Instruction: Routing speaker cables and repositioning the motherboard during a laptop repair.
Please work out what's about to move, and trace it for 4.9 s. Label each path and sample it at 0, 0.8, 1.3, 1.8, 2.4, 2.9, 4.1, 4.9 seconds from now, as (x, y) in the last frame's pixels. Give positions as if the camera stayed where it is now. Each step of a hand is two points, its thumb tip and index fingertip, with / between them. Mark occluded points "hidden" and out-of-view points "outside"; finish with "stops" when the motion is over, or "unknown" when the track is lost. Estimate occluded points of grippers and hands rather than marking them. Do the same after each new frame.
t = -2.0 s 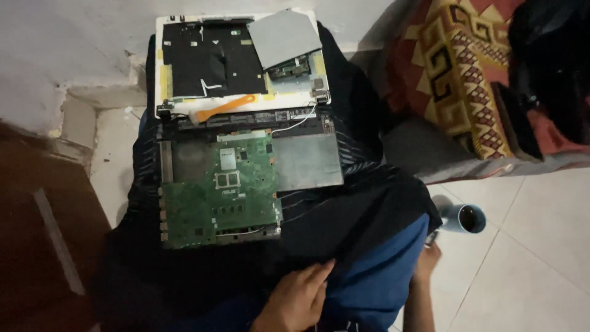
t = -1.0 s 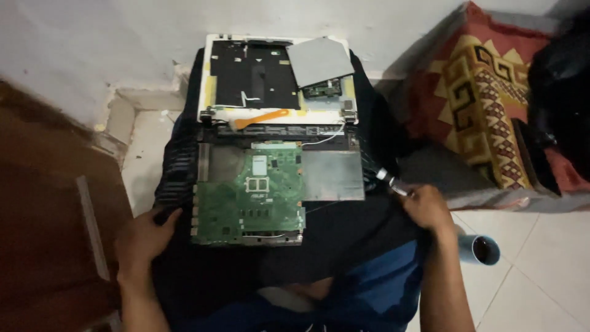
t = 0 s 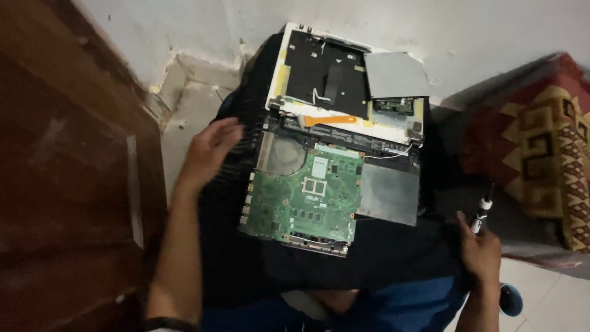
black and white screwdriver: (480, 217) (495, 220) (492, 223) (490, 228) (376, 158) (386, 136) stops
left hand: (240, 134)/(238, 121) (264, 153)/(257, 126) (266, 154)/(259, 132) (266, 153)/(258, 134) (274, 157)/(263, 134) (271, 159)/(261, 136) (266, 158)/(260, 144) (268, 159)/(266, 145)
right hand: (459, 217)/(459, 238) (473, 215)/(473, 239) (472, 220)/(471, 242) (476, 230)/(474, 217) (366, 167)/(377, 151) (380, 147)/(384, 134) outside outside

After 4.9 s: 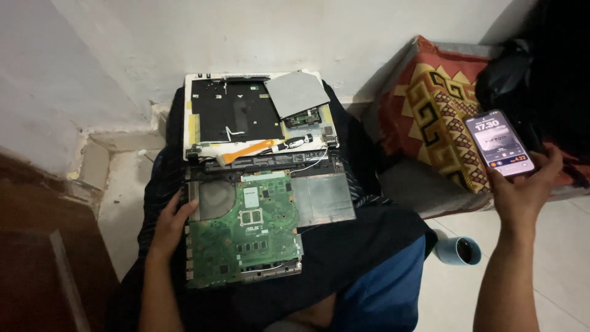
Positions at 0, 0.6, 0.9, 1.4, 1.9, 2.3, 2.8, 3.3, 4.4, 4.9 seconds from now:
black and white screwdriver: (294, 143) (294, 143) (294, 143) (290, 140) (369, 167) (397, 209) (397, 209) (393, 199) (376, 178) (273, 177)
left hand: (195, 201)/(194, 188) (193, 200)/(189, 186) (200, 198)/(188, 186) (202, 198)/(190, 183) (197, 198)/(184, 184) (231, 204)/(230, 192) (255, 209)/(239, 189) (274, 197)/(250, 175) (271, 201)/(251, 179) (271, 207)/(251, 184)
right hand: (489, 168)/(547, 146) (425, 175)/(445, 170) (325, 174)/(326, 154) (302, 143)/(286, 135) (365, 178)/(371, 159) (396, 218)/(402, 205) (394, 217)/(398, 204) (390, 206)/(395, 195) (372, 184)/(375, 174) (273, 186)/(275, 173)

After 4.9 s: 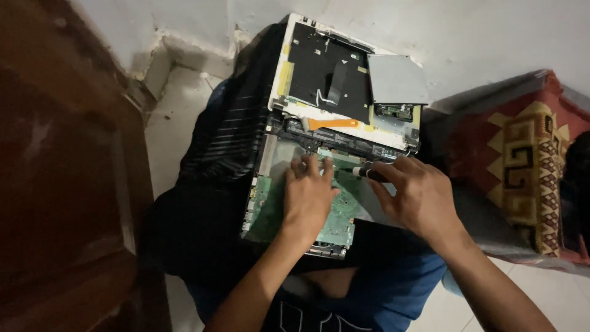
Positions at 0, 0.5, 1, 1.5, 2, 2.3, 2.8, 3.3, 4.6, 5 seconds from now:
black and white screwdriver: (372, 173) (366, 175) (358, 173) (359, 180) (359, 179) (361, 179) (361, 177) (363, 172) (367, 169) (362, 170)
left hand: (340, 193)/(327, 163) (340, 193)/(327, 163) (340, 193)/(326, 163) (340, 193)/(326, 163) (340, 193)/(326, 162) (340, 192)/(326, 163) (339, 192)/(326, 162) (339, 194)/(326, 162) (341, 296)/(339, 295) (338, 318)/(344, 316)
right hand: (366, 181)/(372, 169) (366, 183)/(365, 175) (375, 173)/(363, 182) (375, 189)/(369, 199) (377, 187)/(363, 195) (387, 188)/(361, 190) (386, 184)/(364, 188) (373, 181)/(359, 160) (375, 175)/(359, 167) (374, 182)/(347, 165)

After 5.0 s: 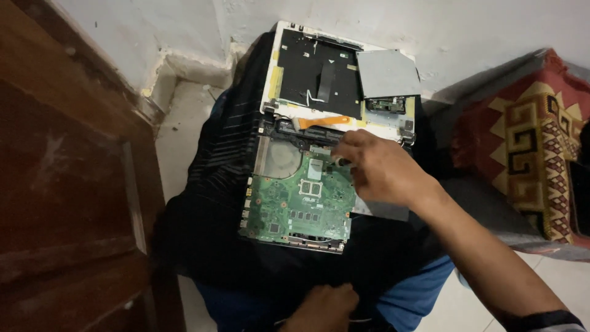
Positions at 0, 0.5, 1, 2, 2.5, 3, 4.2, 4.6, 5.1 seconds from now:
left hand: (341, 311)/(347, 309) (343, 289)/(341, 289) (330, 237)/(333, 236) (317, 144)/(315, 124) stops
right hand: (360, 172)/(333, 157) (352, 167)/(348, 133) (352, 161)/(352, 140) (346, 169)/(349, 151) (350, 160)/(365, 152) (347, 168)/(347, 151) (347, 165)/(347, 141) (346, 167)/(348, 142) (348, 163)/(348, 147)

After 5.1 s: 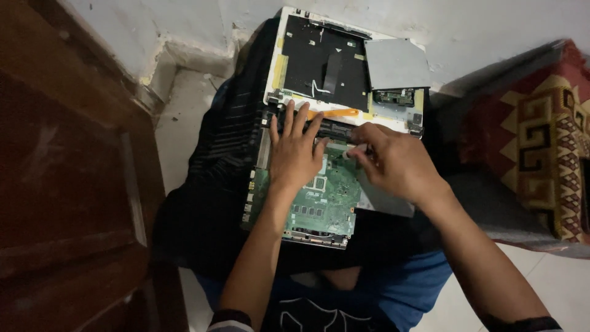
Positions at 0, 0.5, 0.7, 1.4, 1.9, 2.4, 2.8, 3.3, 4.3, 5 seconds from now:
black and white screwdriver: (359, 150) (361, 151) (362, 152) (362, 148) (360, 150) (359, 150) (359, 151) (359, 151) (363, 150) (417, 211)
right hand: (355, 158)/(355, 141) (360, 164)/(363, 142) (360, 159)/(359, 144) (360, 153)/(363, 140) (359, 158)/(358, 137) (359, 159)/(355, 132) (361, 166)/(360, 133) (356, 166)/(355, 141) (362, 155)/(362, 140) (427, 211)/(425, 205)

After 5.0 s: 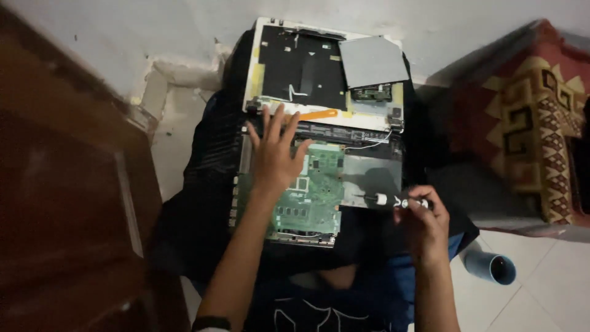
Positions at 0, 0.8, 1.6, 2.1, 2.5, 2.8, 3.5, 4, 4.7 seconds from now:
black and white screwdriver: (402, 202) (432, 235) (452, 280) (426, 274) (413, 269) (410, 268) (406, 266) (405, 265) (389, 265)
left hand: (311, 140)/(298, 113) (380, 222)/(386, 221) (390, 251)/(388, 260) (372, 257)/(373, 263) (345, 239)/(347, 254) (343, 235)/(343, 242) (324, 225)/(327, 248) (331, 228)/(330, 234) (297, 226)/(304, 231)
right hand: (411, 201)/(410, 195) (446, 240)/(446, 228) (444, 282)/(467, 272) (420, 285)/(440, 266) (409, 280)/(431, 262) (405, 278)/(428, 263) (398, 276)/(421, 262) (397, 273)/(420, 261) (382, 271)/(401, 265)

